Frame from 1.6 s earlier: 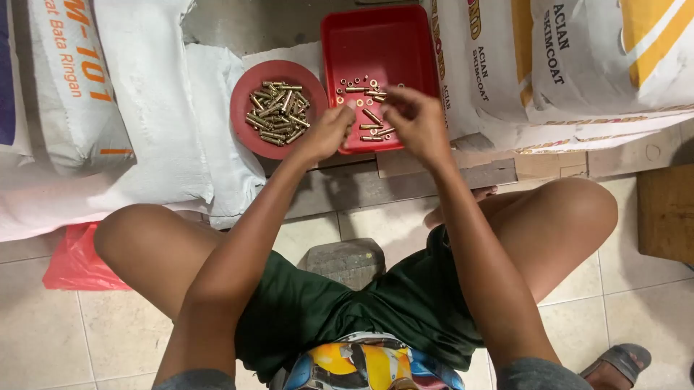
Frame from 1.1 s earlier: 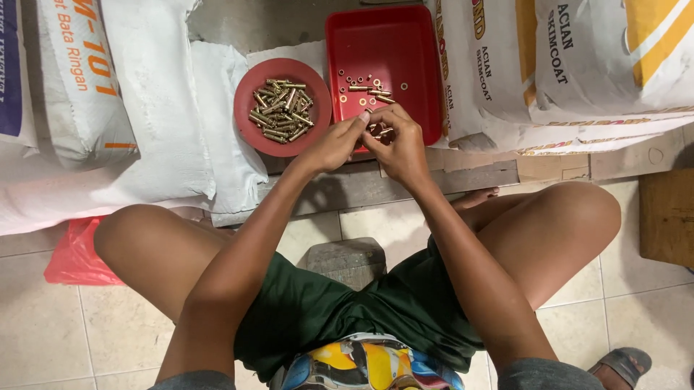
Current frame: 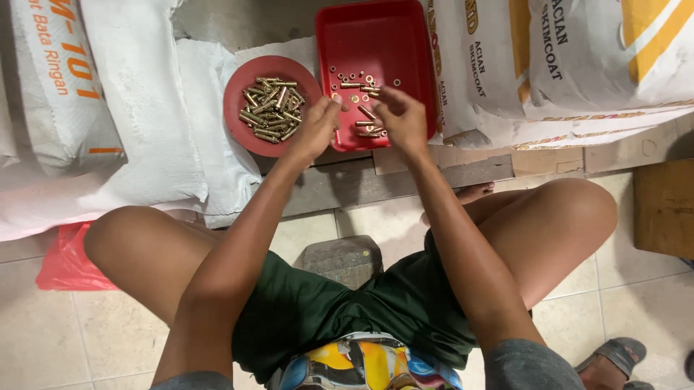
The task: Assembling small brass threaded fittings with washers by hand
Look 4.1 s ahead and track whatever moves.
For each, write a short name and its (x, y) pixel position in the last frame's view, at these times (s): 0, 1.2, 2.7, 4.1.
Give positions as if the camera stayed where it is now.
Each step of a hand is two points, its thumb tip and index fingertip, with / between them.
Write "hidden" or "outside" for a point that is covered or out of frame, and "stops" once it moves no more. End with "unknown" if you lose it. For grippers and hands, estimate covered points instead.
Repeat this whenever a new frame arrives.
brass anchor bolt: hidden (365, 116) (289, 134) hidden
left hand: (336, 98)/(346, 111) (350, 121)/(351, 118) (288, 141)/(285, 132) (347, 86)/(349, 98)
right hand: (373, 103)/(378, 86) (378, 117)/(373, 115) (305, 129)/(297, 125) (367, 82)/(361, 83)

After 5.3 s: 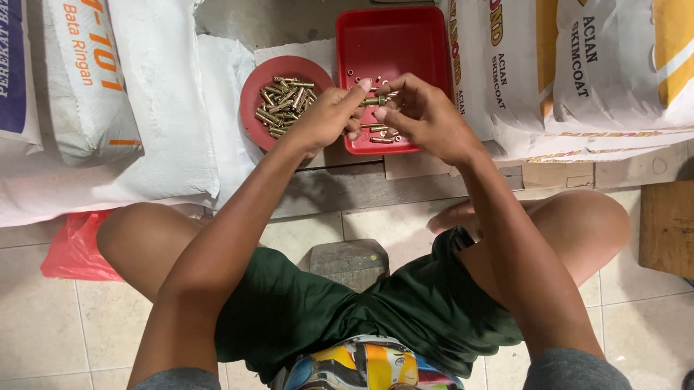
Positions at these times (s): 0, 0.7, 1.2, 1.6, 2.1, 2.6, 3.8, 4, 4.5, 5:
left hand: (366, 82)/(352, 119) (366, 84)/(354, 118) (364, 75)/(351, 107) (367, 81)/(356, 104) (370, 85)/(356, 103) (370, 84)/(357, 103) (361, 74)/(348, 103) (363, 80)/(369, 101) (361, 80)/(358, 103) (380, 92)/(395, 98)
right hand: (377, 116)/(376, 94) (388, 95)/(382, 108) (377, 105)/(384, 87) (390, 95)/(382, 78) (388, 93)/(390, 100) (396, 78)/(399, 107) (386, 104)/(390, 98) (381, 100)/(381, 79) (396, 81)/(387, 93) (381, 104)/(386, 98)

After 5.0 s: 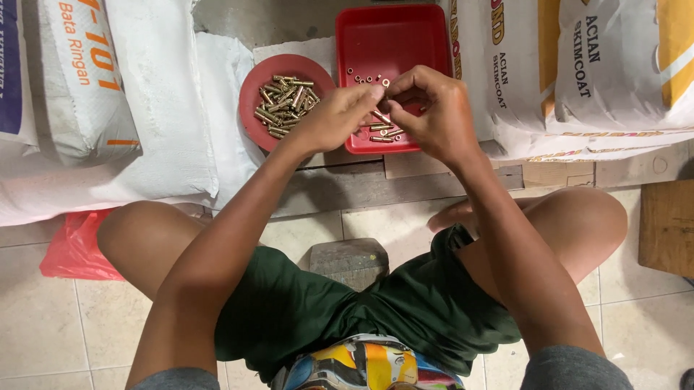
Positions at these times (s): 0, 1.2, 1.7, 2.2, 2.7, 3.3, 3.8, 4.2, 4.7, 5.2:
brass anchor bolt: (383, 99) (372, 96) (373, 102) (407, 86) (404, 110) hidden hidden hidden hidden hidden
left hand: (382, 91)/(397, 97) (372, 68)/(395, 94) (373, 64)/(384, 80) (392, 87)/(402, 79) (391, 109)/(398, 99) (348, 102)/(348, 87) (297, 137)/(300, 130) (295, 146)/(297, 137) (289, 136)/(289, 131) (334, 96)/(347, 96)
right hand: (383, 103)/(388, 98) (407, 89)/(404, 67) (376, 106)/(376, 98) (422, 87)/(423, 82) (418, 117)/(413, 111) (434, 101)/(437, 95) (325, 144)/(319, 142) (315, 141)/(310, 136) (315, 132)/(315, 129) (361, 94)/(363, 87)

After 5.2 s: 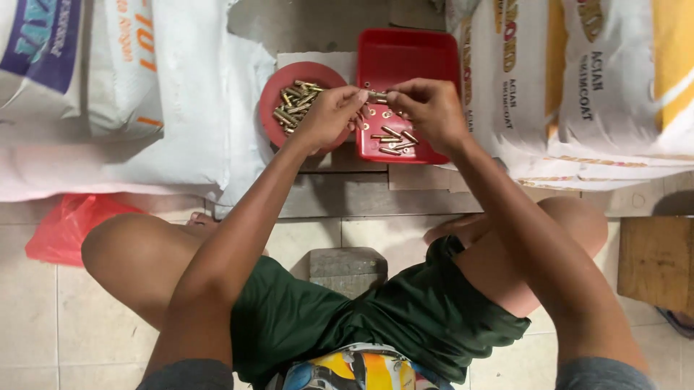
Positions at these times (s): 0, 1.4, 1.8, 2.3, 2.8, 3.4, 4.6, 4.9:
brass anchor bolt: (377, 96) (415, 106) (409, 113) (408, 109) (406, 105) (409, 107) stops
left hand: (363, 94)/(373, 97) (410, 106)/(407, 115) (397, 112)/(396, 132) (412, 105)/(411, 109) (408, 103)/(409, 104) (406, 109)/(405, 119) (412, 115)/(415, 109) (410, 118)/(420, 97)
right hand: (388, 95)/(389, 90) (430, 96)/(422, 108) (425, 104)/(421, 116) (411, 118)/(416, 103) (420, 109)/(415, 110) (412, 120)/(414, 102) (424, 109)/(417, 105) (417, 115)/(413, 109)

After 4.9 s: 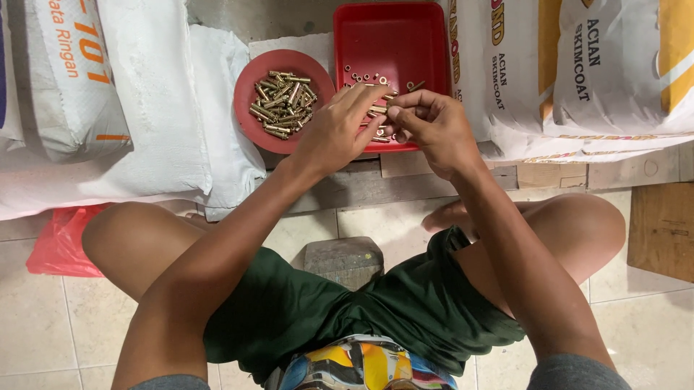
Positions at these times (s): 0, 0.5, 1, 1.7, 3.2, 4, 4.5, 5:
brass anchor bolt: (380, 109) (381, 112) (370, 112) (375, 115) (368, 108) (381, 140) stops
left hand: (383, 117)/(392, 93) (385, 120)/(387, 107) (386, 112)/(383, 100) (386, 127)/(389, 104) (382, 116)/(381, 99) (379, 140)/(381, 156) (385, 122)/(389, 146) (385, 112)/(380, 153)
right hand: (391, 112)/(387, 104) (390, 109)/(385, 115) (389, 110)/(387, 100) (393, 108)/(389, 117) (393, 120)/(395, 101) (384, 136)/(378, 134) (382, 142)/(379, 126) (390, 140)/(386, 130)

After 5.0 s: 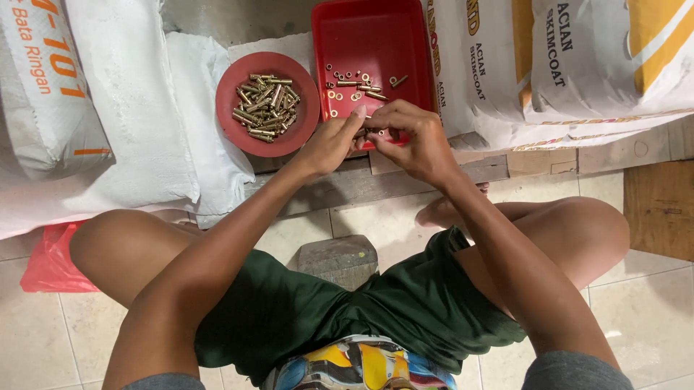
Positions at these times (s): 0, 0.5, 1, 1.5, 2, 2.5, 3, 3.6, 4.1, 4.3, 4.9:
brass anchor bolt: (362, 132) (357, 133) (347, 117) (349, 106) (369, 98) (390, 85) (337, 88) hidden hidden hidden hidden
brass anchor bolt: hidden hidden hidden hidden hidden hidden hidden hidden hidden (276, 118) (344, 102)
left hand: (363, 108)/(362, 150) (355, 120)/(344, 150) (364, 115)/(367, 115) (345, 100)/(351, 109) (351, 102)/(358, 89) (370, 81)/(375, 70) (304, 80)/(309, 81) (269, 140)/(268, 131) (270, 141)/(266, 127) (274, 132)/(269, 123) (336, 100)/(340, 95)
right hand: (369, 136)/(364, 126) (362, 138)/(358, 126) (369, 120)/(371, 111) (395, 90)/(399, 73) (385, 101)/(377, 93) (415, 88)/(407, 79) (351, 88)/(344, 82) (296, 137)/(279, 127) (290, 128)/(292, 117) (286, 123)/(291, 119) (345, 104)/(343, 106)

